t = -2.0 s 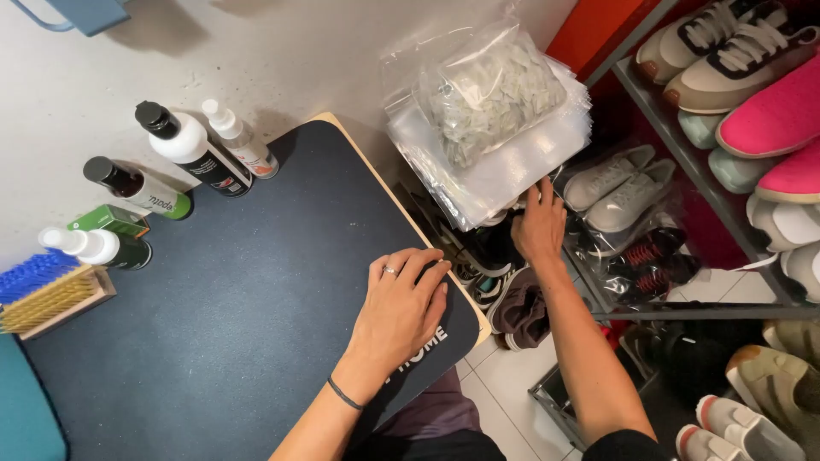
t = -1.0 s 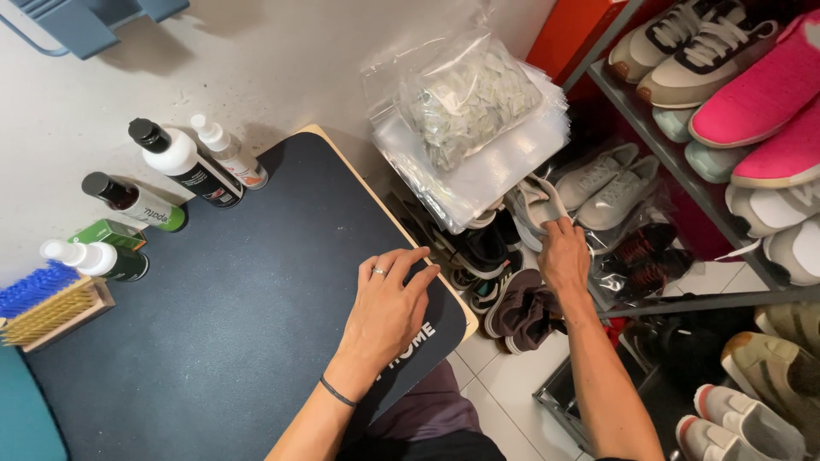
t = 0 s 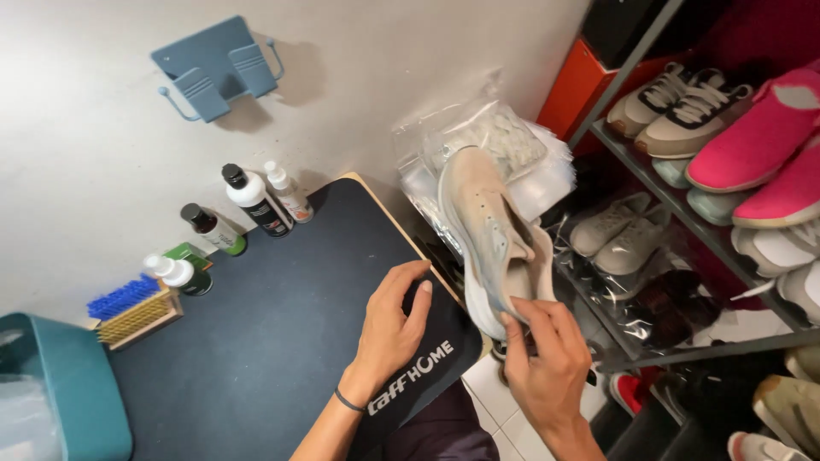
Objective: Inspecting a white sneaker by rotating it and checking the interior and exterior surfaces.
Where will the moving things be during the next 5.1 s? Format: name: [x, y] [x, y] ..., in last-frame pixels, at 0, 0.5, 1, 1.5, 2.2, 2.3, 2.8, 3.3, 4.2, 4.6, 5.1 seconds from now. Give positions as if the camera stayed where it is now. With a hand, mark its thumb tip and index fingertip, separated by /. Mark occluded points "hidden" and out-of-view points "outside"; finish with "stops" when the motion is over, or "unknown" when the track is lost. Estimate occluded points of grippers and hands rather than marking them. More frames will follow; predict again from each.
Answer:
white laceless sneaker: [493, 243] [291, 347] [269, 338] [263, 337] [278, 324] [278, 323] [264, 329] [270, 343] [260, 377] stops
left hand: [425, 284]/[431, 265] [250, 322]/[297, 325] [208, 371]/[239, 386] [256, 311]/[247, 330] [172, 320]/[183, 332] [171, 322]/[182, 334] [142, 338]/[169, 315] [188, 302]/[195, 313] [173, 300]/[194, 315] [188, 324]/[199, 314] [192, 320]/[205, 317]
right hand: [510, 313]/[512, 303] [304, 430]/[310, 412] [343, 309]/[334, 314] [300, 248]/[288, 259] [293, 273]/[289, 286] [295, 273]/[288, 285] [287, 262]/[282, 281] [286, 323]/[264, 298] [269, 318]/[265, 303] [253, 292]/[264, 314] [252, 296]/[260, 317]

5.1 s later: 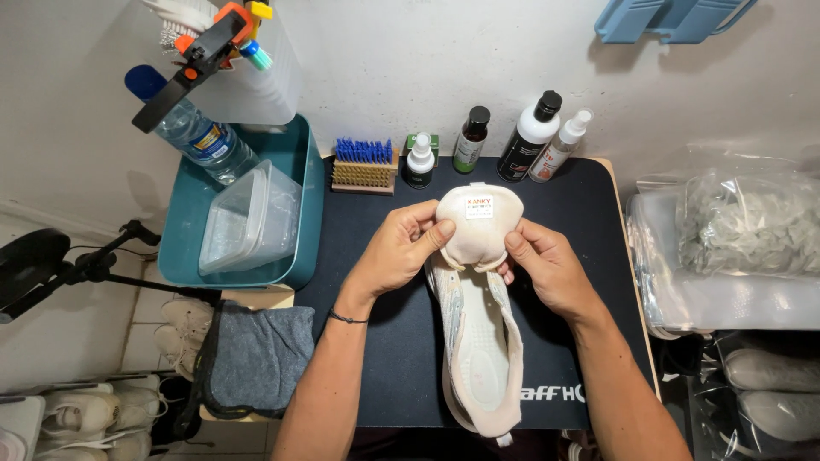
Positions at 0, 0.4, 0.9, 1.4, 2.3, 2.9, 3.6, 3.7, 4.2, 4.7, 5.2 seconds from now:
white laceless sneaker: [477, 305] [478, 303] [475, 305] [491, 316] [503, 280] [512, 280] [512, 282] [510, 283] [503, 280] [489, 275] [495, 300]
left hand: [455, 222]/[462, 226] [455, 212]/[464, 229] [450, 212]/[464, 225] [449, 217]/[462, 229] [455, 220]/[464, 229] [506, 263]/[515, 253] [497, 275]/[502, 262] [503, 277]/[502, 264] [493, 271]/[496, 278] [477, 251]/[489, 214] [456, 211]/[459, 227]
right hand: [506, 233]/[496, 255] [512, 224]/[501, 237] [488, 308]/[497, 244] [521, 298]/[499, 269] [529, 251]/[524, 237] [538, 255]/[535, 247] [540, 254]/[537, 245] [542, 257]/[552, 246] [553, 303]/[550, 299] [562, 281]/[535, 282] [526, 271]/[526, 266]

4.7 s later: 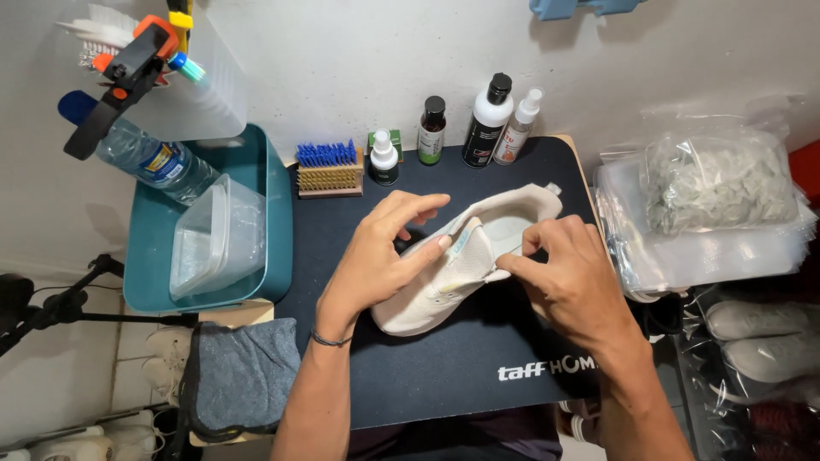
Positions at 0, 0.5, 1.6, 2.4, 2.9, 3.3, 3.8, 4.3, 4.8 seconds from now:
white laceless sneaker: [461, 262] [469, 286] [472, 295] [485, 276] [481, 265] [480, 256] [473, 246] [463, 240] [456, 233]
left hand: [443, 240]/[451, 202] [418, 203]/[426, 219] [432, 221]/[431, 211] [443, 305]/[434, 213] [450, 274]/[426, 212] [450, 266]/[425, 213] [454, 265]/[426, 207] [456, 282]/[428, 206] [445, 264]/[422, 195]
right hand: [531, 259]/[506, 264] [496, 254]/[495, 249] [483, 257]/[482, 261] [492, 226]/[479, 229] [510, 245]/[503, 233] [518, 219]/[507, 218] [516, 207]/[509, 213] [477, 199]/[474, 197] [503, 173]/[485, 176]

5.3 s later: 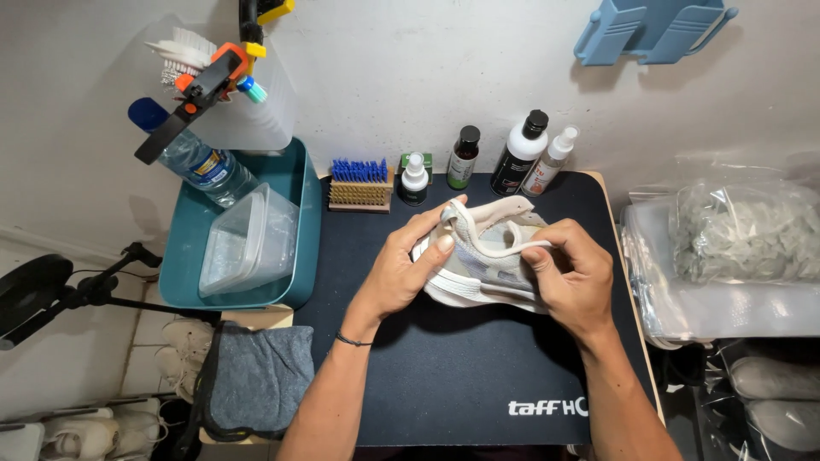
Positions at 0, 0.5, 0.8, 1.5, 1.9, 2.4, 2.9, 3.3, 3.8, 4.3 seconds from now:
white laceless sneaker: [487, 256] [507, 260] [504, 260] [499, 253] [477, 309] [469, 341] [457, 341] [445, 332] [452, 332] [464, 331]
left hand: [460, 239]/[466, 202] [442, 242]/[470, 206] [437, 243]/[471, 210] [466, 249]/[437, 200] [433, 230]/[424, 251] [442, 231]/[469, 247] [444, 236]/[445, 229] [452, 235]/[451, 230] [448, 227]/[451, 227] [454, 228]/[452, 225]
right hand: [523, 245]/[528, 248] [559, 231]/[558, 234] [569, 230]/[562, 238] [492, 257]/[502, 263] [452, 315]/[462, 312] [479, 239]/[476, 227] [456, 232]/[455, 233] [465, 229]/[462, 224] [475, 228]/[467, 223] [477, 223]/[469, 217]

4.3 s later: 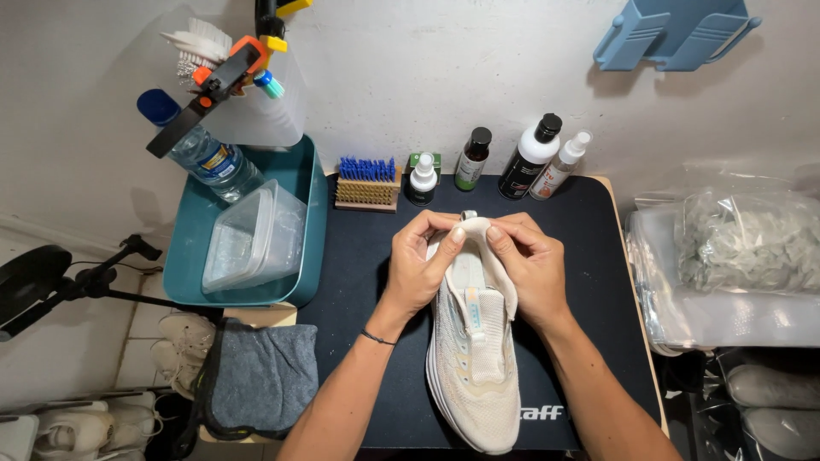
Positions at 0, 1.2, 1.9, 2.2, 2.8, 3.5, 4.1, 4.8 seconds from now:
white laceless sneaker: [473, 336] [499, 262] [511, 234] [534, 249] [521, 285] [505, 293] stops
left hand: [466, 231]/[464, 228] [394, 201]/[395, 210] [352, 220]/[420, 210] [394, 229]/[456, 239] [490, 262]/[503, 203] [480, 253]/[470, 186] [488, 253]/[466, 188] [485, 260]/[466, 205]
right hand: [489, 227]/[481, 220] [556, 222]/[523, 224] [607, 246]/[575, 183] [642, 217]/[590, 170] [588, 211]/[517, 189] [574, 195]/[496, 210] [531, 242]/[515, 190] [524, 247]/[507, 191]

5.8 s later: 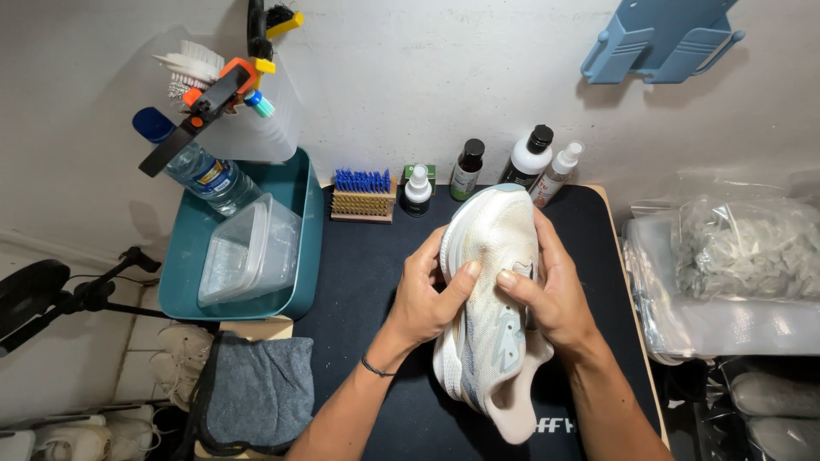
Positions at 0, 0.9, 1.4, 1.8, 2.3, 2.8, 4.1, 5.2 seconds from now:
white laceless sneaker: [491, 307] [498, 311] [497, 313] [491, 315] [493, 318] [497, 314] [492, 309] [458, 312]
left hand: [477, 264]/[478, 225] [473, 261]/[471, 219] [472, 263]/[465, 218] [465, 257]/[462, 223] [466, 242]/[473, 228] [500, 284]/[497, 249] [487, 259]/[483, 234] [447, 235]/[469, 205]
right hand: [501, 272]/[515, 195] [494, 249]/[545, 199] [492, 253]/[547, 201] [484, 258]/[544, 201] [486, 259]/[533, 202] [514, 241]/[532, 203] [542, 225]/[532, 198] [536, 255]/[506, 226]

